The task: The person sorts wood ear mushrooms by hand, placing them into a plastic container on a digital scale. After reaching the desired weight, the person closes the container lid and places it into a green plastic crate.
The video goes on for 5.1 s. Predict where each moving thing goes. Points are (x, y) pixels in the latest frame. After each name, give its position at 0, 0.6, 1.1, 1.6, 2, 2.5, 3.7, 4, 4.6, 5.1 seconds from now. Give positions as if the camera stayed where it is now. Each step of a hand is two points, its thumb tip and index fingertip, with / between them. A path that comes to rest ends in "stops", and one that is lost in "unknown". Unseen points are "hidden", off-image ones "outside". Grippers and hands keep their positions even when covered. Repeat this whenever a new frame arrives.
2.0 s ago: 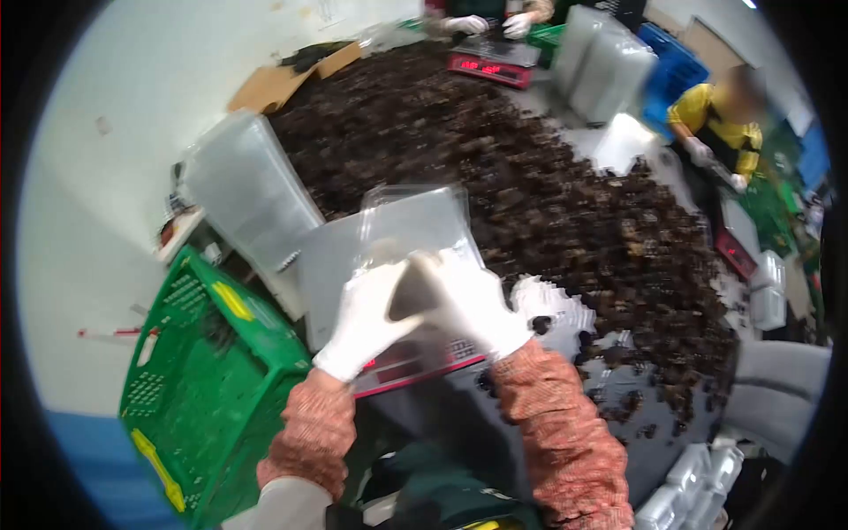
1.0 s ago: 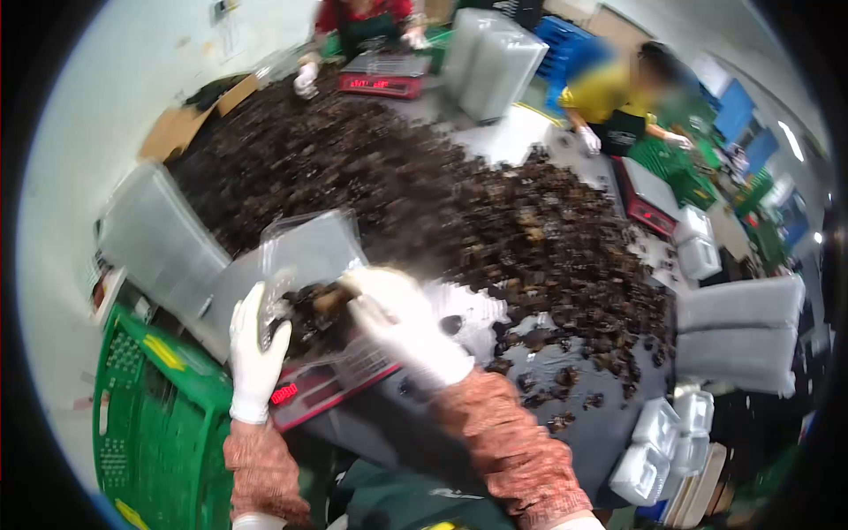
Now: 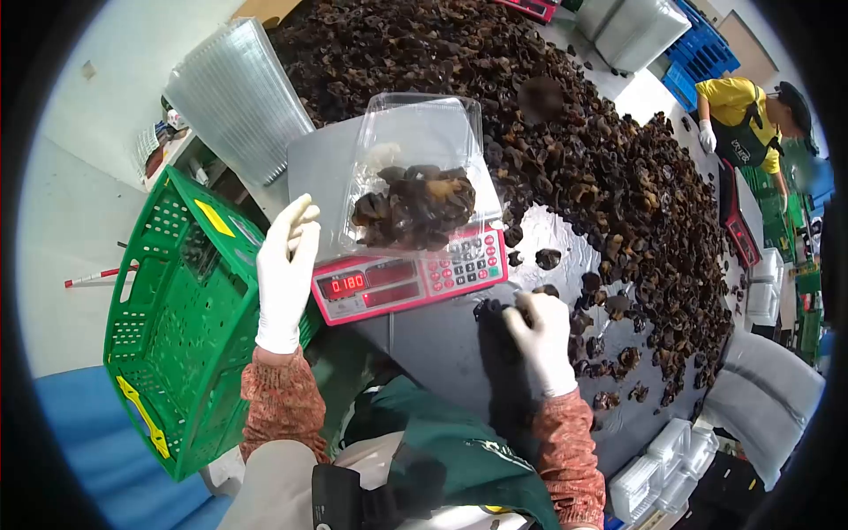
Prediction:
clear plastic clamshell container: (417, 180) (417, 180) (417, 180) (422, 176) (415, 170) (414, 208) (242, 280) (242, 271) hidden hidden
handful of wood ear mushrooms: (417, 208) (417, 208) (417, 208) (417, 200) (409, 200) (405, 203) (243, 282) (243, 273) hidden hidden
left hand: (310, 228)/(304, 200) (329, 234)/(324, 221) (349, 232)/(356, 255) (353, 239)/(359, 263) (341, 230)/(359, 266) (351, 246)/(365, 267) (218, 283)/(227, 286) (210, 275)/(188, 286) (202, 73)/(199, 64) (175, 45)/(170, 44)
right hand: (516, 310)/(522, 300) (467, 232)/(459, 206) (410, 197)/(409, 182) (542, 121)/(513, 102) (526, 116)/(497, 106) (480, 241)/(484, 242) (501, 290)/(488, 274) (543, 318)/(531, 304) (560, 362)/(548, 345) (561, 362)/(550, 345)

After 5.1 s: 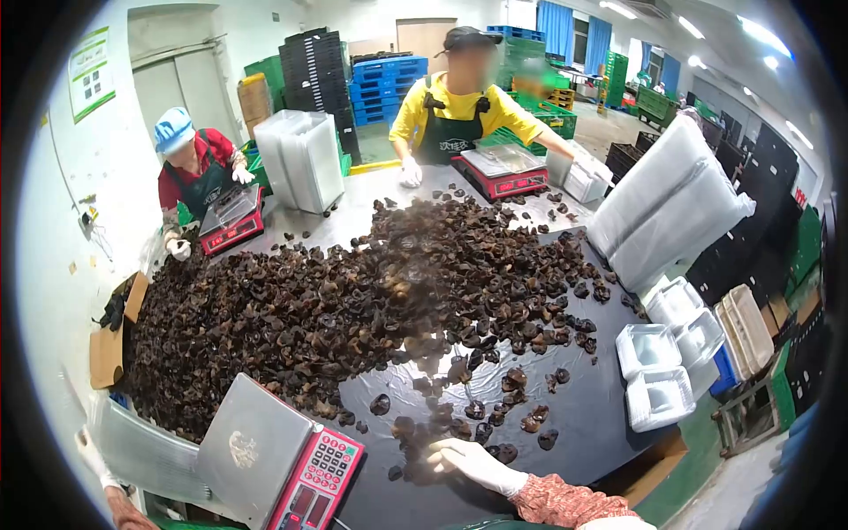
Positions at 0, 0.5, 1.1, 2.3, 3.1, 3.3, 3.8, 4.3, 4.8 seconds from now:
clear plastic clamshell container: hidden (155, 376) (266, 429) stops
left hand: (81, 425)/(77, 424) (186, 437)/(182, 440) (303, 487)/(282, 464) (418, 481)/(391, 457) stops
right hand: (443, 453)/(431, 449) (445, 463)/(436, 455) (466, 474)/(457, 467) (541, 444)/(554, 420) unknown

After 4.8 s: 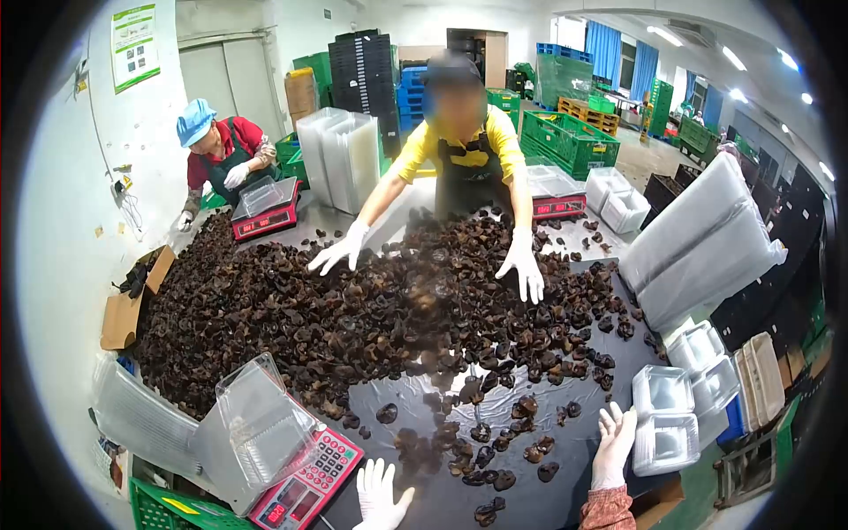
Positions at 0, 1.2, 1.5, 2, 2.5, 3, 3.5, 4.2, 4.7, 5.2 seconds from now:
small cluster of wood ear mushrooms: (477, 443) (477, 443) (477, 443) (477, 443) (477, 443) (466, 449) (462, 450) (457, 451) (446, 462) (446, 462)
right hand: (633, 413)/(631, 402) (578, 435)/(585, 421) (567, 441)/(578, 422) (559, 445)/(570, 425) (556, 452)/(567, 431) (524, 468)/(527, 445) (535, 417)/(538, 397) (554, 425)/(554, 412) (607, 482)/(608, 468) (607, 518)/(606, 515)

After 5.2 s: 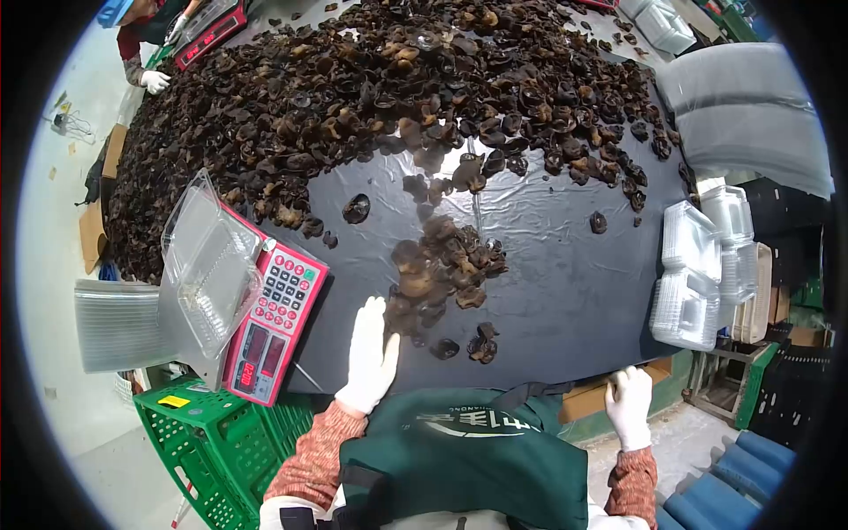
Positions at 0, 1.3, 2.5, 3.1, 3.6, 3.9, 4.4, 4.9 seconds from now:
small cluster of wood ear mushrooms: (444, 272) (444, 272) (444, 272) (444, 272) (409, 291) (399, 292) hidden hidden
left hand: (394, 339)/(383, 303) (389, 295)/(374, 256) (385, 299)/(371, 261) (386, 296)/(365, 256) (373, 293)/(348, 255) (370, 295)/(350, 255) (381, 296)/(363, 272) (366, 289)/(358, 271)
right hand: (615, 385)/(615, 381) (439, 195)/(439, 170) (480, 182)/(495, 169) (468, 176)/(465, 160) (395, 241)/(392, 220) (351, 209)/(342, 188) (317, 253)/(312, 220) (307, 249)/(297, 230)

